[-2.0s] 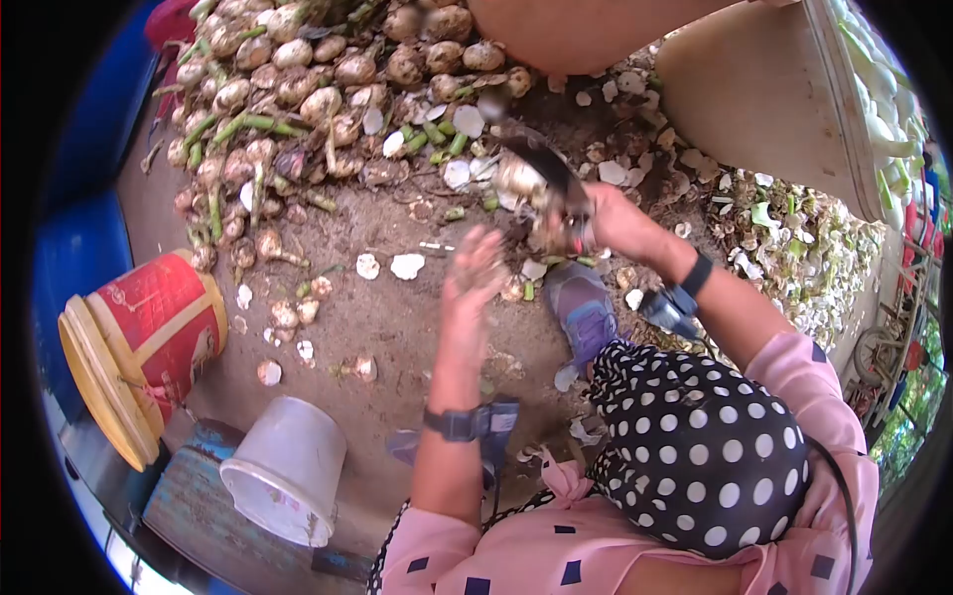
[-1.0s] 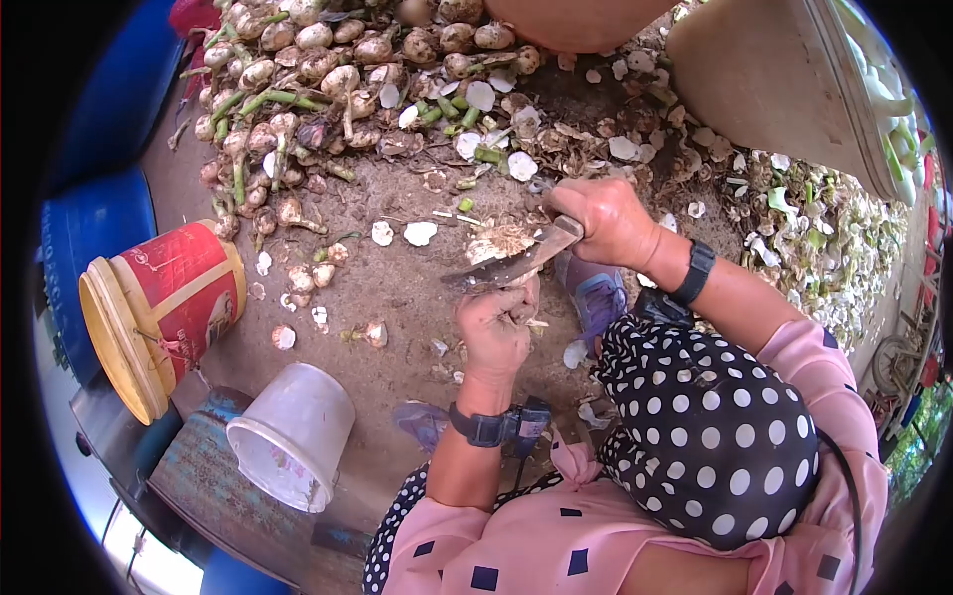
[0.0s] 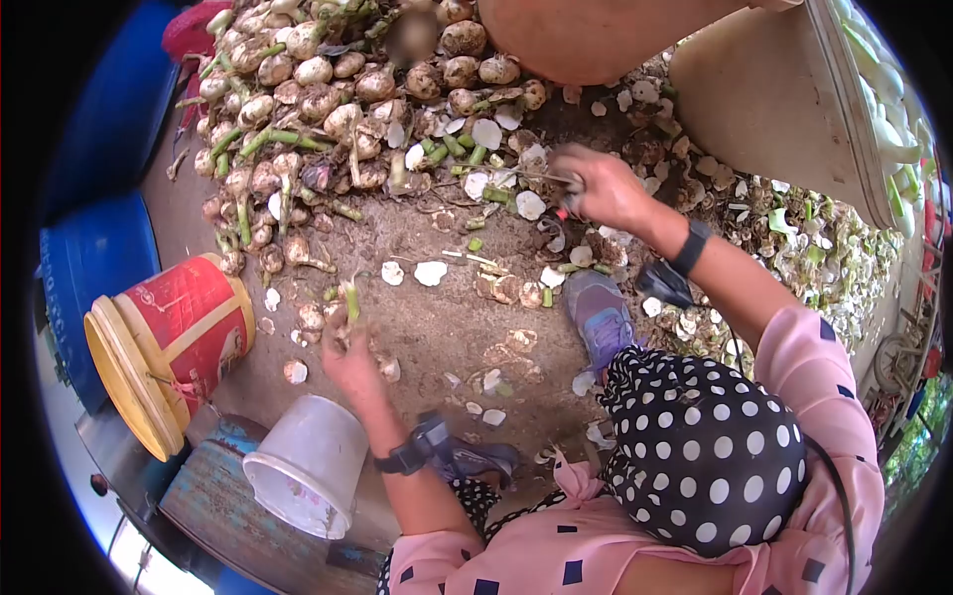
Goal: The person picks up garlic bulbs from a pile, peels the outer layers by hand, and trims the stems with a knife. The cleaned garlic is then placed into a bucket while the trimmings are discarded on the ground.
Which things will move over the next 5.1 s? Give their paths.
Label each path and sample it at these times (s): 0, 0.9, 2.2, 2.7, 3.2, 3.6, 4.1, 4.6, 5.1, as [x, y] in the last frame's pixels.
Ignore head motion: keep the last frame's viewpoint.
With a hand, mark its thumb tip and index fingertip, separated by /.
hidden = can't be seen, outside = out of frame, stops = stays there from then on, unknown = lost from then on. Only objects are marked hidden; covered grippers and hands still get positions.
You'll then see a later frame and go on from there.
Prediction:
curved knife: [545, 177] [549, 249] [490, 309] [506, 147] [501, 104] [512, 188] [513, 215] [434, 174] [459, 304]
garlic bulb: [347, 327] [400, 355] stops
garlic bulb: hidden [528, 318] [499, 279] [355, 324] [370, 405] stops
garlic bulb: hidden hidden hidden hidden [508, 148] [497, 282] [235, 486] hidden hidden
garlic bulb: hidden hidden hidden hidden hidden hidden hidden [472, 193] [448, 285]
left hand: [368, 329]/[348, 309] [519, 292]/[527, 269] [520, 294]/[498, 272] [375, 343]/[343, 322] [447, 315]/[437, 290] [527, 300]/[471, 243] [247, 473]/[228, 467] [390, 289]/[389, 275] [468, 305]/[472, 288]
right hand: [560, 195]/[550, 178] [584, 271]/[564, 250] [550, 288]/[552, 267] [548, 154]/[537, 137] [533, 140]/[521, 135] [565, 253]/[513, 259] [551, 273]/[534, 263] [484, 163]/[455, 155] [529, 296]/[519, 280]

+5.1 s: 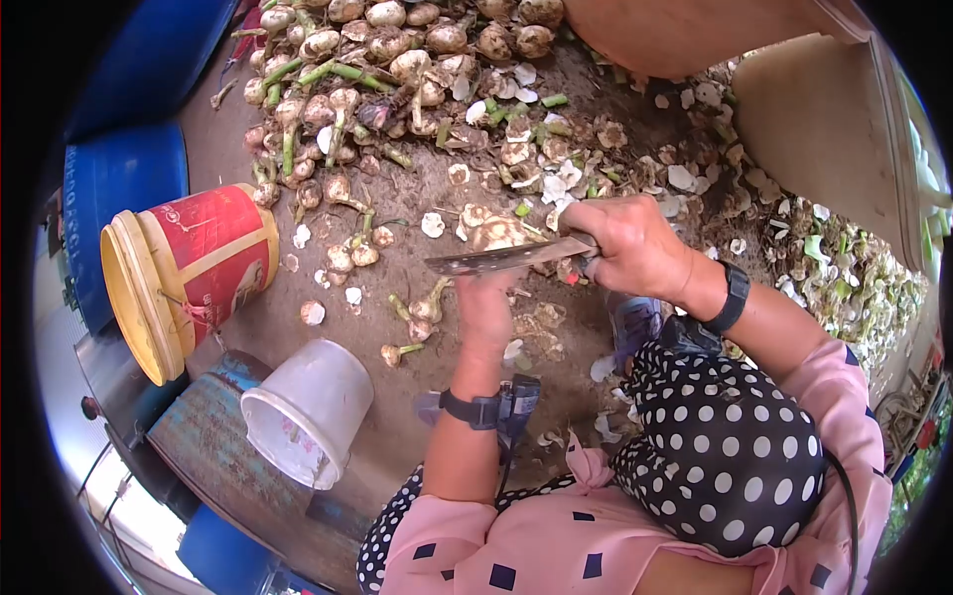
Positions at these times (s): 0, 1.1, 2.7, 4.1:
curved knife: [509, 256] [537, 235] [602, 133] [565, 231]
garlic bulb: [497, 238] [533, 272] hidden hidden
left hand: [515, 262]/[521, 246] [516, 255]/[509, 231] [536, 258]/[543, 198] [423, 250]/[395, 228]
right hand: [581, 261]/[575, 242] [571, 258]/[552, 228] [596, 218]/[578, 204] [597, 253]/[589, 234]

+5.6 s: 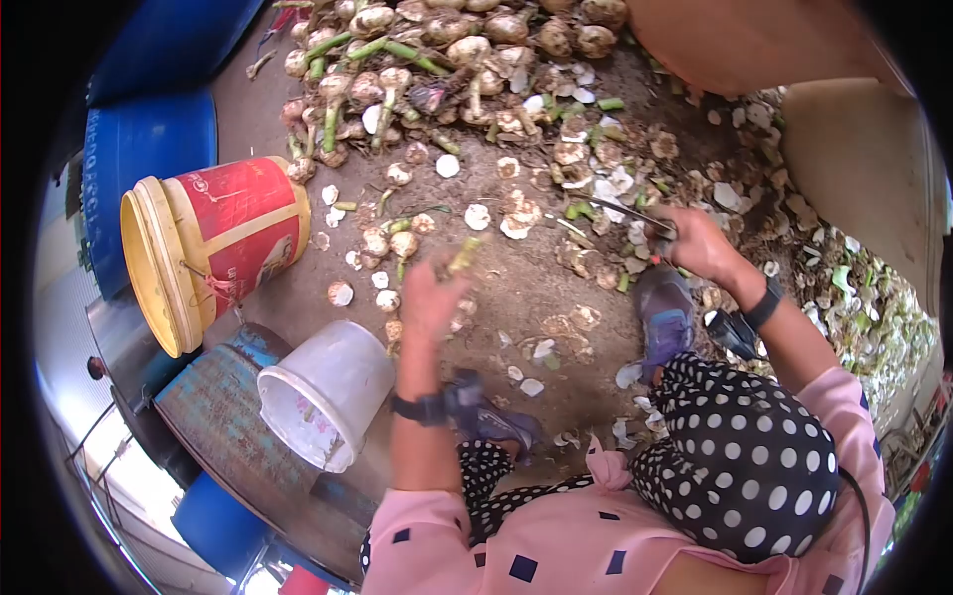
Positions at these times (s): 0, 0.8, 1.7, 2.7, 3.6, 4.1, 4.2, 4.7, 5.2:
curved knife: [631, 214] [619, 207] [643, 222] [638, 216] [577, 301] [664, 173] [626, 203] [646, 205] [663, 228]
garlic bulb: hidden hidden [469, 52] [469, 52] [572, 265] [618, 262] [599, 261] [409, 257] [435, 227]
pinkish garlic bulb: hidden hidden hidden hidden [540, 128] [540, 128] [540, 128] [540, 128] [549, 176]
left hand: [470, 275]/[468, 255] [396, 274]/[416, 261] [447, 119]/[440, 77] [467, 76]/[435, 45] [580, 304]/[576, 269] [610, 247]/[574, 201] [592, 255]/[577, 222] [431, 252]/[417, 239] [572, 190]/[550, 157]
right hand: [656, 251]/[648, 226] [648, 264]/[635, 243] [677, 271]/[668, 248] [671, 264]/[662, 243] [654, 291]/[655, 271] [647, 261]/[639, 227] [634, 277]/[627, 243] [662, 262]/[662, 248] [667, 252]/[666, 233]

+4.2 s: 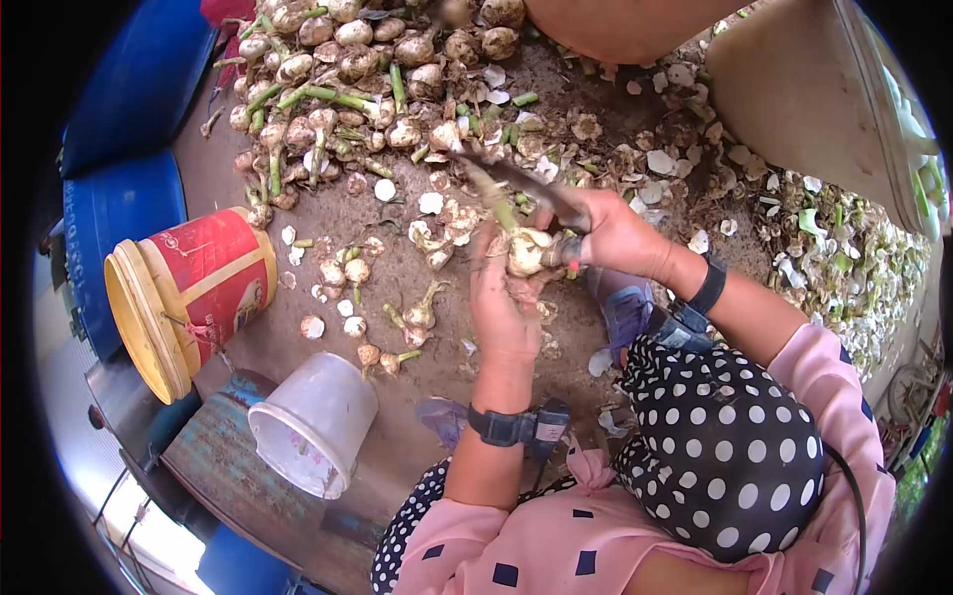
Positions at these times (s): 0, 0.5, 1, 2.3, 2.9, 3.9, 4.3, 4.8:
curved knife: [529, 187] [572, 188] [586, 205] [526, 200] [635, 115] [563, 206] [550, 168] [532, 224]
garlic bulb: [527, 251] [360, 280] [381, 249] stops
pinkish garlic bulb: [444, 137] [444, 137] [464, 179] [498, 260] [354, 198] stops
garlic bulb with green stem: [405, 132] [405, 132] [405, 132] [405, 132] [405, 132] [526, 228] [539, 229] [512, 209]
left hand: [505, 244]/[489, 216] [369, 271]/[357, 261] [489, 188]/[466, 161] [510, 265]/[493, 234] [594, 165]/[596, 153] [545, 219]/[541, 224] [547, 237]/[540, 207] [530, 251]/[538, 232]
right hand: [551, 257]/[538, 225] [598, 241]/[597, 226] [594, 228]/[591, 210] [567, 246]/[551, 233] [630, 189]/[624, 171] [617, 225]/[609, 206] [583, 232]/[571, 207] [604, 226]/[589, 203]

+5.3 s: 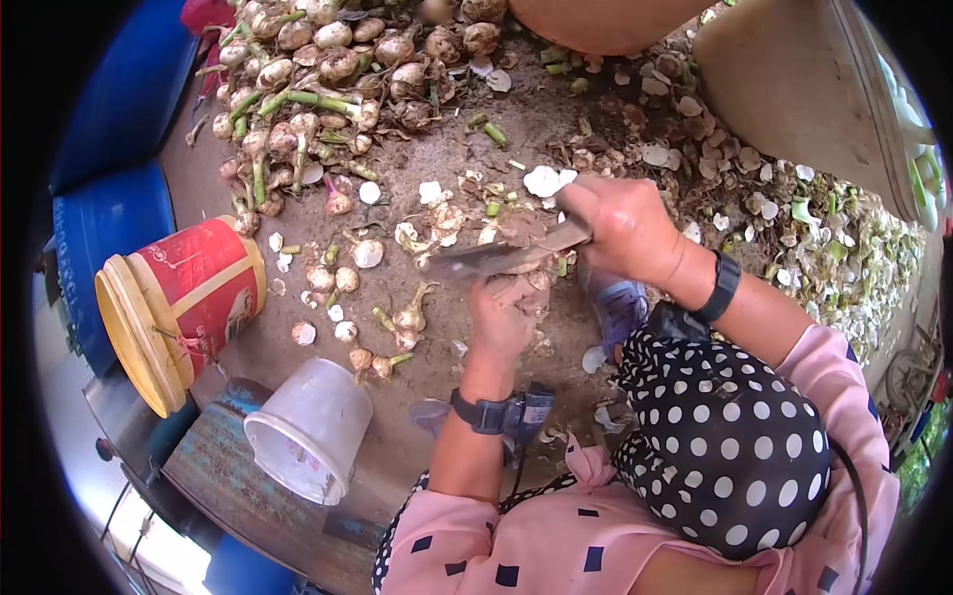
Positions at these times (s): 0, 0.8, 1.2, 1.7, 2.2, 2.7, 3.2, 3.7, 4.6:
curved knife: [506, 257] [601, 172] [567, 202] [500, 276] [546, 230] [546, 203] [542, 186] [569, 187] [485, 259]
garlic bulb with green stem: [366, 115] [358, 113] [445, 203] [508, 250] [507, 284] [411, 278] stops
garlic bulb: hidden hidden [376, 156] [376, 156] [376, 156] [376, 156] [371, 218] [478, 277] hidden
left hand: [530, 277]/[536, 253] [365, 125]/[364, 101] [454, 209]/[416, 170] [542, 270]/[522, 261] [549, 304]/[532, 300] [376, 176]/[361, 150] [353, 221]/[361, 200] [508, 275]/[485, 246] [516, 270]/[514, 243]
right hand: [580, 229]/[578, 206] [628, 192]/[612, 167] [601, 220]/[583, 196] [578, 259]/[570, 242] [576, 244]/[556, 219] [599, 230]/[579, 216] [580, 235]/[571, 218] [588, 206]/[569, 190] [569, 230]/[563, 213]

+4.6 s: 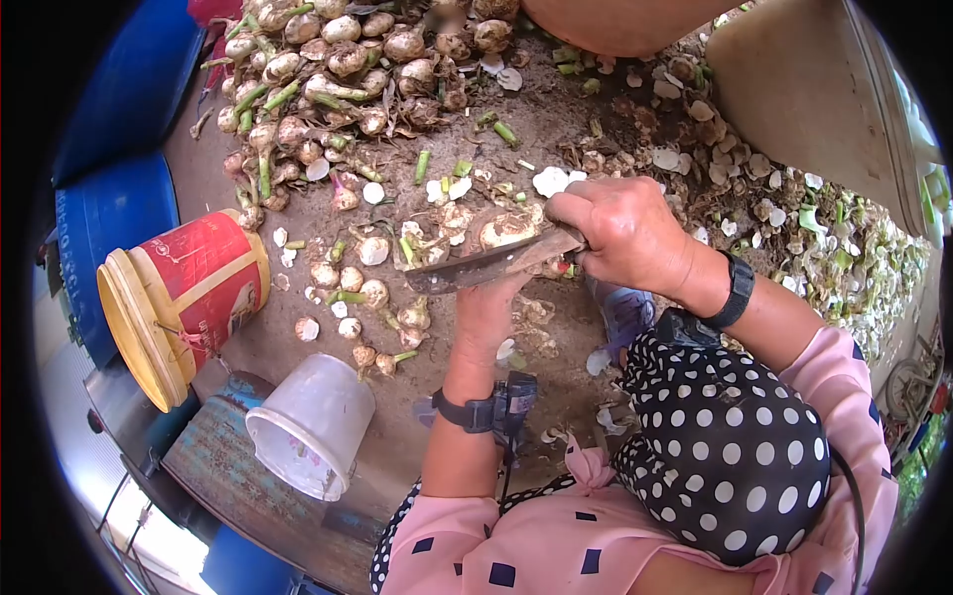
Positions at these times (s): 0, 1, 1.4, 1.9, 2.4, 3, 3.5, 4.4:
curved knife: [494, 263] [577, 171] [590, 203] [516, 222] [488, 277] [575, 108] [565, 203] [540, 216]
garlic bulb: hidden hidden [339, 156] [399, 241] [501, 248] [562, 237] [507, 284] hidden
left hand: [525, 273]/[524, 246] [323, 231]/[299, 216] [358, 165]/[331, 169] [395, 260]/[385, 223] [513, 294]/[518, 272] [538, 263]/[515, 195] [503, 264]/[490, 239] [466, 236]/[463, 216]
right hand: [580, 235]/[575, 219] [620, 195]/[600, 166] [626, 228]/[608, 202] [582, 238]/[558, 207] [578, 257]/[568, 241] [587, 198]/[557, 188] [587, 225]/[577, 196] [591, 228]/[575, 211]

